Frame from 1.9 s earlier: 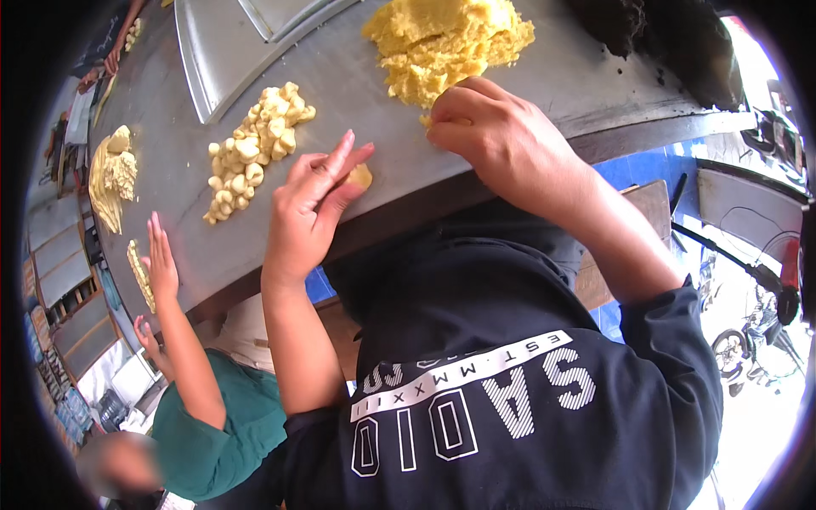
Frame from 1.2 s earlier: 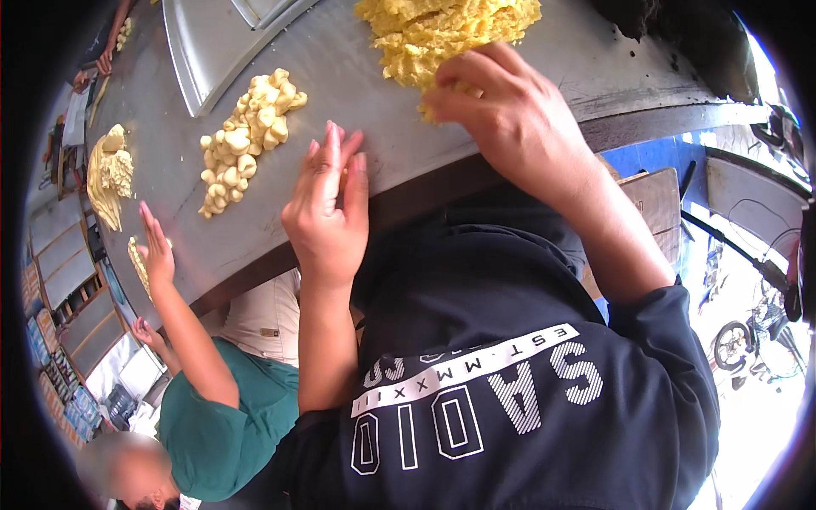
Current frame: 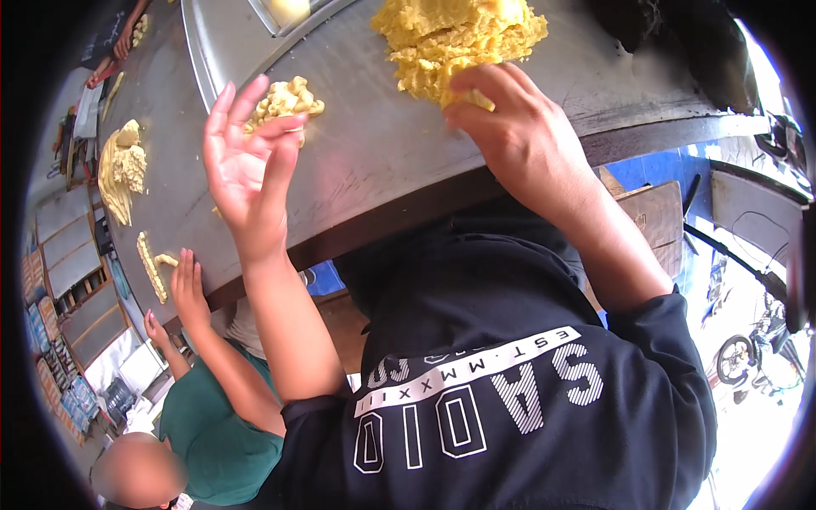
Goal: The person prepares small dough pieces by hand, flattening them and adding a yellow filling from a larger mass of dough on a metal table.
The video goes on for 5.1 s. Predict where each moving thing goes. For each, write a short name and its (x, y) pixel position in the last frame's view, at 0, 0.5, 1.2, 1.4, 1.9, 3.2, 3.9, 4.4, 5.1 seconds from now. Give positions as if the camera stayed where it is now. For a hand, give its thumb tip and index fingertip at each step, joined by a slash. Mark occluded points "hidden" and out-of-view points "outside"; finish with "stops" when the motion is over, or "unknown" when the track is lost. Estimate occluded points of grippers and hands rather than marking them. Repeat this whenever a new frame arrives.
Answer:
pale dough piece: hidden hidden (341, 170) (345, 170) (355, 171) (359, 170) (365, 177) (385, 212) (335, 184)
small lump of yellow filling: hidden (468, 117) (469, 117) (479, 114) hidden (450, 134) (367, 177) hidden hidden
left hand: (302, 134)/(275, 101) (293, 152)/(271, 122) (356, 179)/(346, 151) (340, 159)/(330, 139) (356, 183)/(346, 153) (344, 167)/(336, 163) (398, 171)/(372, 153) (442, 210)/(403, 182) (355, 172)/(354, 174)
right hand: (465, 127)/(462, 121) (470, 125)/(471, 112) (476, 126)/(483, 110) (482, 119)/(486, 105) (459, 132)/(452, 106) (460, 159)/(447, 128) (397, 194)/(383, 173) (387, 199)/(355, 162) (480, 117)/(469, 105)

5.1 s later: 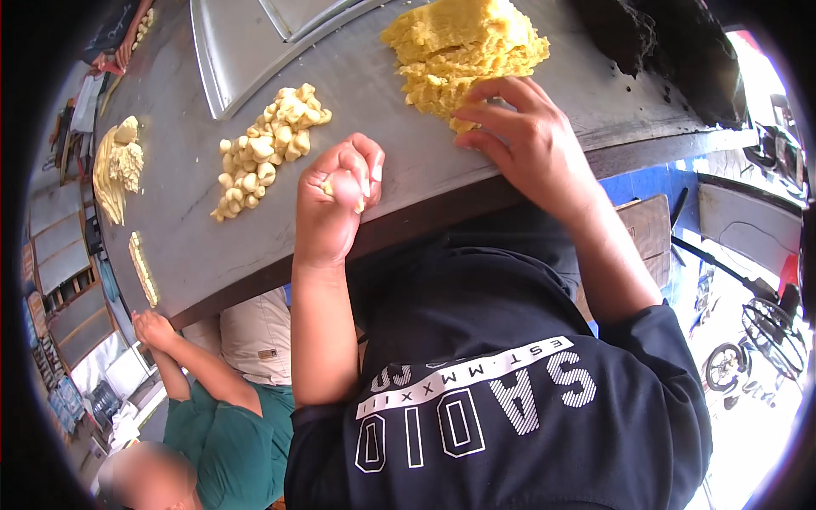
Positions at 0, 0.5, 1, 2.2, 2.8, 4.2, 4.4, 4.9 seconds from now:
pale dough piece: (342, 194) (343, 195) hidden (348, 195) (314, 101) hidden hidden hidden
small lump of yellow filling: hidden hidden hidden (466, 126) (466, 125) (459, 134) (457, 137) (453, 138)
left hand: (363, 183)/(359, 185) (327, 172)/(360, 196) (361, 166)/(349, 114) (344, 185)/(330, 184) (313, 161)/(279, 121) (320, 164)/(317, 154) (362, 85)/(350, 81) (428, 120)/(420, 119)
right hand: (480, 134)/(470, 122) (446, 144)/(448, 134) (466, 124)/(464, 120) (496, 144)/(476, 136) (472, 146)/(471, 128) (460, 139)/(463, 127) (459, 144)/(465, 131) (452, 139)/(461, 125)

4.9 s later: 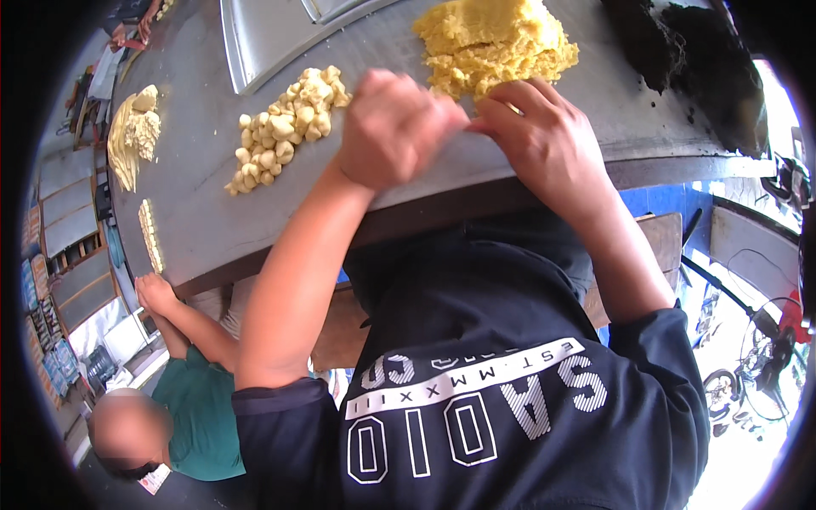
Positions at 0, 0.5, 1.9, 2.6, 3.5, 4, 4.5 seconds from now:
pale dough piece: (365, 154) (364, 154) (398, 177) (385, 160) (397, 186) (384, 178) (371, 171)
small lump of yellow filling: (481, 131) (477, 133) (396, 171) (388, 159) hidden hidden hidden
left hand: (458, 110)/(451, 108) (348, 151)/(340, 147) (448, 187)/(415, 163) (368, 134)/(389, 143) (456, 198)/(414, 183) (294, 139)/(323, 169) (415, 149)/(404, 160)
right hand: (480, 132)/(489, 119) (482, 151)/(475, 126) (424, 200)/(410, 183) (492, 118)/(497, 115) (438, 131)/(436, 109) (482, 129)/(468, 104) (444, 116)/(444, 104)

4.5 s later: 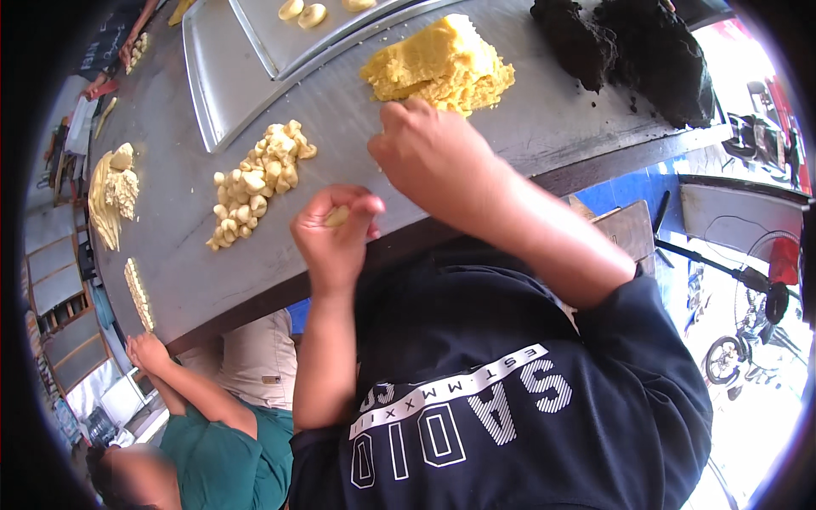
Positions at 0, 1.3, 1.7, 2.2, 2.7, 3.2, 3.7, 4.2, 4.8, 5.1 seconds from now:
pale dough piece: (338, 217) (361, 219) (355, 217) (358, 221) (358, 221) hidden hidden hidden hidden hidden
small lump of yellow filling: hidden (432, 145) (419, 158) (428, 158) (439, 159) (437, 154) (443, 150) (448, 157) (454, 164) (433, 172)
left hand: (374, 191)/(367, 203) (360, 222)/(346, 175) (361, 212)/(346, 173) (353, 216)/(344, 216) (357, 207)/(349, 201) (303, 158)/(296, 152) (326, 220)/(321, 200) (382, 125)/(363, 139) (306, 199)/(300, 194) (321, 211)/(316, 200)
right hand: (397, 155)/(395, 144) (452, 144)/(446, 136) (437, 169)/(424, 149) (448, 159)/(435, 145) (451, 161)/(433, 145) (452, 161)/(437, 127) (449, 165)/(436, 140) (446, 160)/(453, 151) (454, 176)/(450, 157) (444, 189)/(431, 166)

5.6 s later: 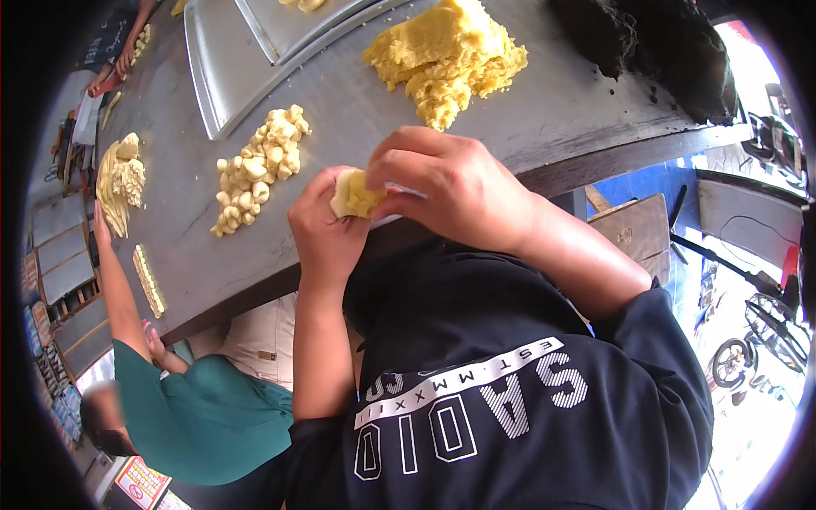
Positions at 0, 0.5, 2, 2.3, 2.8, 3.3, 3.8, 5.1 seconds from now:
pale dough piece: (353, 195) (378, 223) (371, 208) (376, 228) (337, 213) (341, 203) (364, 184) (364, 207)
left hand: (376, 188)/(359, 169) (436, 246)/(390, 200) (425, 217)/(379, 198) (408, 214)/(386, 204) (329, 193)/(344, 215) (316, 177)/(355, 201) (375, 187)/(354, 141) (379, 217)/(345, 162)
right hand: (388, 211)/(369, 186) (376, 211)/(351, 176) (396, 200)/(398, 187) (379, 213)/(375, 174) (447, 138)/(432, 123) (398, 92)/(400, 88) (449, 154)/(431, 136) (466, 152)/(452, 140)

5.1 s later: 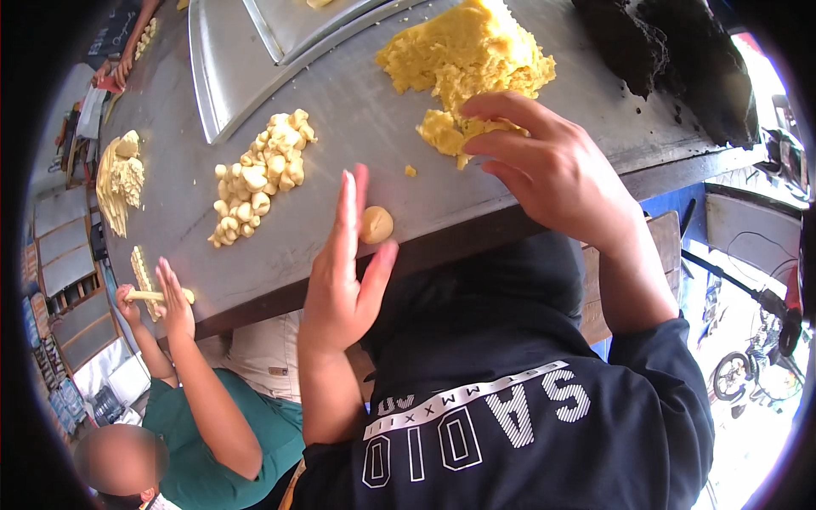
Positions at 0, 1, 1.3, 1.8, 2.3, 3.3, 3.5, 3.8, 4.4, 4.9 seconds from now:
pale dough piece: (375, 224) (378, 221) (380, 221) (344, 166) hidden hidden hidden hidden hidden hidden
pale dough piece: hidden hidden hidden hidden hidden (259, 194) (249, 186) (356, 210) stops
small lump of yellow filling: hidden hidden hidden (491, 138) (491, 139) (496, 151) (494, 151) (490, 153) (488, 147) (500, 162)
left hand: (391, 236)/(355, 174) (377, 211)/(359, 209) (376, 174)/(369, 173) (341, 205)/(303, 161) (260, 134)/(254, 122) (264, 191)/(257, 176) (254, 196)/(246, 176) (361, 223)/(357, 197) (417, 112)/(392, 134) (328, 189)/(319, 186)
right hand: (491, 168)/(476, 154) (480, 177)/(479, 159) (485, 161)/(466, 140) (498, 169)/(485, 164) (493, 156)/(487, 137) (489, 167)/(495, 152) (486, 159)/(491, 145) (489, 163)/(499, 147) (494, 159)/(500, 148) (497, 172)/(491, 142)

